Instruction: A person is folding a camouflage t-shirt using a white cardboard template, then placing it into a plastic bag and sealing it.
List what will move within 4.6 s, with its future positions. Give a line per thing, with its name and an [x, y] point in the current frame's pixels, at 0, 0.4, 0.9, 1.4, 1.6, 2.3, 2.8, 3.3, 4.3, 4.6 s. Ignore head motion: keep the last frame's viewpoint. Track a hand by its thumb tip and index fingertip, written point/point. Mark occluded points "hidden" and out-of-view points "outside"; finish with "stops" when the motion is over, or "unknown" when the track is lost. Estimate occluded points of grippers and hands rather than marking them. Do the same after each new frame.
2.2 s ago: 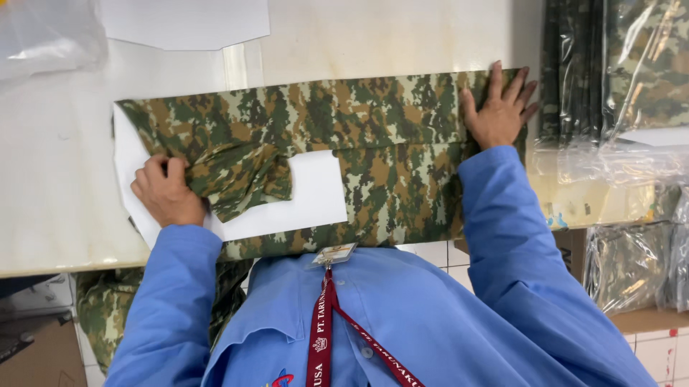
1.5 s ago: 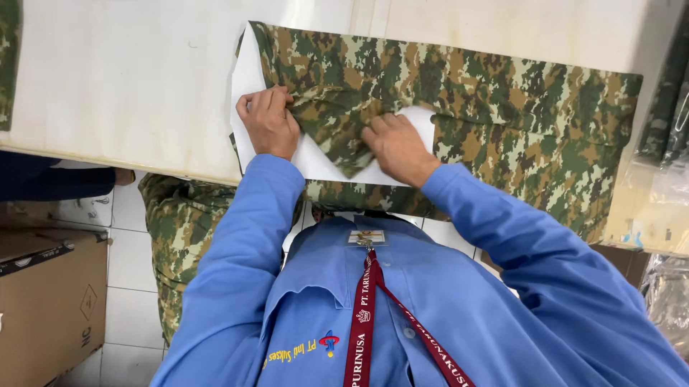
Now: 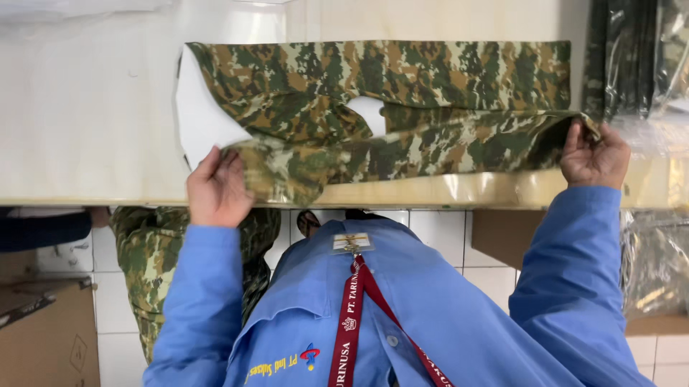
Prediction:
camouflage t-shirt: [382, 113] [383, 113] [365, 117] [334, 102] [329, 99] [339, 92] [352, 91] [359, 79] [305, 119] [298, 130]
small clear plastic clip: hidden hidden hidden hidden hidden hidden hidden hidden [250, 66] [216, 119]
left hand: [222, 156]/[240, 148] [221, 124]/[211, 105] [255, 137]/[234, 102] [231, 125]/[203, 93] [224, 124]/[190, 99] [229, 131]/[231, 124] [232, 128]/[235, 122] [227, 130]/[211, 114] [227, 132]/[181, 109] [230, 134]/[171, 109]
right hand: [599, 133]/[595, 128] [559, 65]/[558, 64] [299, 96]/[287, 87] [253, 114]/[241, 106] [246, 120]/[244, 113] [245, 123]/[240, 113] [237, 112]/[240, 110] outside [253, 64]/[238, 50] [216, 118]/[214, 119]

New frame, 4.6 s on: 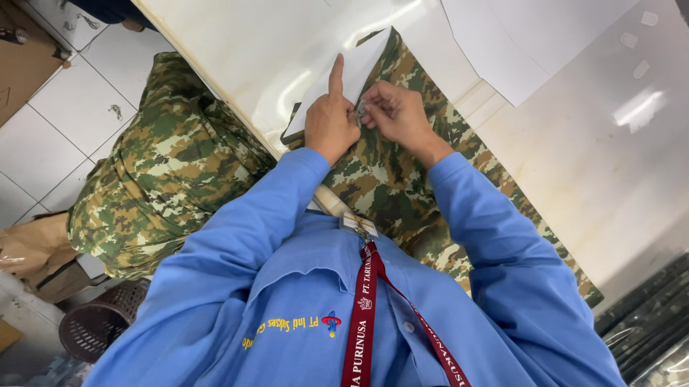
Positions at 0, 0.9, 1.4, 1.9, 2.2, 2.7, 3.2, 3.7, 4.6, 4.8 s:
camouflage t-shirt: [415, 188] [418, 186] [416, 187] [419, 206] [508, 252] [508, 252] [487, 241] [513, 265] [383, 158] [383, 153]
left hand: [353, 124]/[337, 64] [351, 121]/[345, 71] [351, 118]/[354, 74] [350, 122]/[361, 80] [357, 109]/[360, 71] [421, 138]/[425, 101] [455, 231]/[473, 213] [447, 234]/[459, 234] [349, 190]/[355, 169] [350, 170]/[360, 153]
right hand: [366, 112]/[365, 112] [364, 103]/[361, 109] [365, 109]/[359, 110] [376, 128]/[360, 120] [474, 203]/[497, 183] [552, 306]/[580, 307] [551, 316]/[557, 329] [612, 352]/[665, 334] [391, 95]/[405, 62] [465, 165]/[482, 147]

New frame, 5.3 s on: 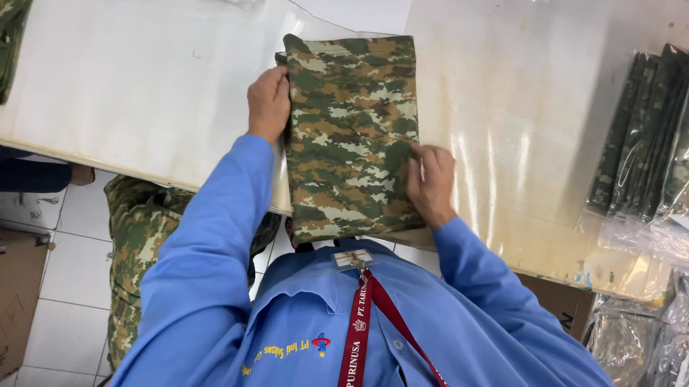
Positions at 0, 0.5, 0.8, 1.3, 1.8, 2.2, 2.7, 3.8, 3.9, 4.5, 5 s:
camouflage t-shirt: [353, 138] [355, 141] [354, 131] [352, 122] [353, 128] [356, 125] [356, 133] [354, 136] [356, 138] [460, 84] [445, 121]
white cardboard template: hidden hidden hidden [298, 20] [325, 17] [345, 15] [371, 13] [363, 19] [366, 26] [433, 155] [459, 222]
left hand: [288, 88]/[296, 88] [287, 68]/[284, 81] [298, 74]/[269, 45] [303, 54]/outside [331, 61]/[331, 39] [340, 59]/[344, 53] [338, 54]/[339, 53] [292, 55]/[296, 46] [293, 57]/[296, 49] [406, 220]/[422, 214] [406, 206]/[422, 175]
right hand: [410, 165]/[410, 149] [357, 117]/[363, 77] [341, 70]/[332, 59] [314, 57]/[311, 55] [407, 37]/[416, 34] [416, 44]/[424, 10] [412, 49]/[411, 52] [418, 61]/[430, 60] [409, 73]/[426, 65] [394, 120]/[380, 116] [437, 179]/[456, 146]

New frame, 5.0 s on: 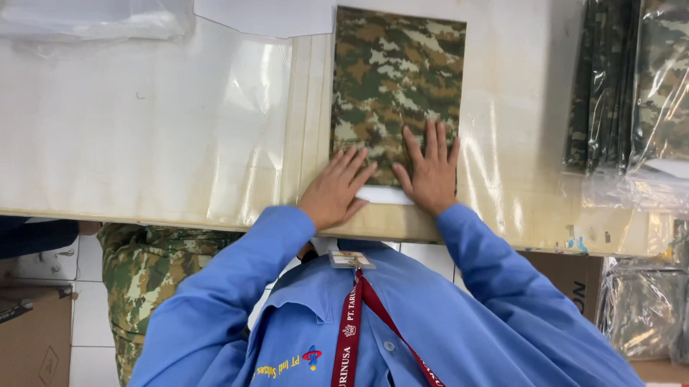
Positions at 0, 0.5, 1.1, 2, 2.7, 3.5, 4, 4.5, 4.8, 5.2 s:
clear plastic bag with yellow emblem: hidden hidden outside outside outside [306, 81] [367, 114] [367, 118] [376, 119] [358, 111]
left hand: [367, 204]/[377, 171] [359, 230]/[370, 207] [130, 68]/[133, 62] [85, 11]/outside outside [324, 179]/[300, 132] [364, 192]/[341, 147] [408, 217]/[425, 198] [421, 197]/[433, 169] [407, 156]/[404, 159]
right hand: [394, 172]/[406, 136] [385, 129]/[391, 90] [210, 119]/[216, 78] [203, 111]/[207, 67] [206, 114]/[210, 69] [411, 128]/[431, 104] [440, 162]/[444, 151] [451, 167]/[444, 169] [440, 162]/[438, 166] [415, 130]/[417, 156]

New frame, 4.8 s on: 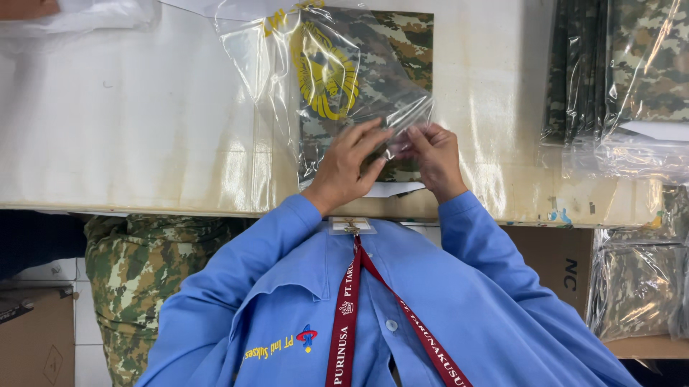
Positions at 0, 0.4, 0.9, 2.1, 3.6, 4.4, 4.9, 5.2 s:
clear plastic bag with yellow emblem: [328, 86] [307, 77] [305, 66] [322, 82] [384, 46] [378, 15] [383, 39] [382, 52]
left hand: [386, 167]/[396, 137] [369, 126]/[367, 129] [323, 93]/[325, 98] [374, 122]/[368, 130] [362, 150]/[331, 94] [351, 139]/[310, 99] [352, 166]/[336, 129] [349, 173]/[333, 139]
right hand: [408, 133]/[407, 138] [377, 99]/[381, 126] [378, 130]/[387, 145] [417, 162]/[399, 161] [400, 148]/[416, 109] [379, 147]/[414, 112] [377, 165]/[402, 135] [377, 170]/[404, 139]

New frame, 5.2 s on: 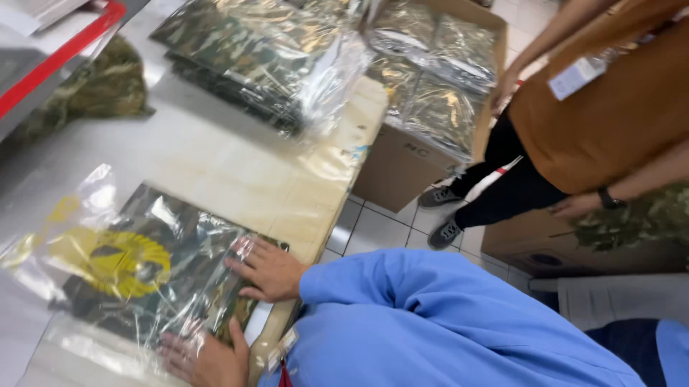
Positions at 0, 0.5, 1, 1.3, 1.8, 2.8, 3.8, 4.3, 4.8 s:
camouflage t-shirt: [172, 277] [172, 277] [175, 282] [183, 282] [179, 277] [201, 268] [186, 284] [195, 287] [195, 287]
white cardboard template: [258, 320] [258, 320] [216, 334] [230, 331] [238, 332] [251, 332] [275, 326] [285, 323] [285, 323]
clear plastic bag with yellow emblem: [124, 269] [112, 243] [2, 254] outside outside [43, 250] [32, 246] [72, 250] [173, 286]
left hand: [233, 324]/[195, 325] [255, 290]/[207, 276] [92, 300]/[13, 307] [53, 291]/outside [80, 286]/[3, 282] [156, 203]/[114, 190] [147, 228]/[149, 222] [105, 355]/[106, 355] outside
right hand: [242, 298]/[227, 262] [242, 296]/[226, 262] [130, 259]/[107, 222] [78, 267]/[38, 232] [97, 263]/[100, 239] [171, 184]/[176, 171] [162, 207]/[155, 198] [207, 218]/[203, 217] [316, 266]/[314, 265]

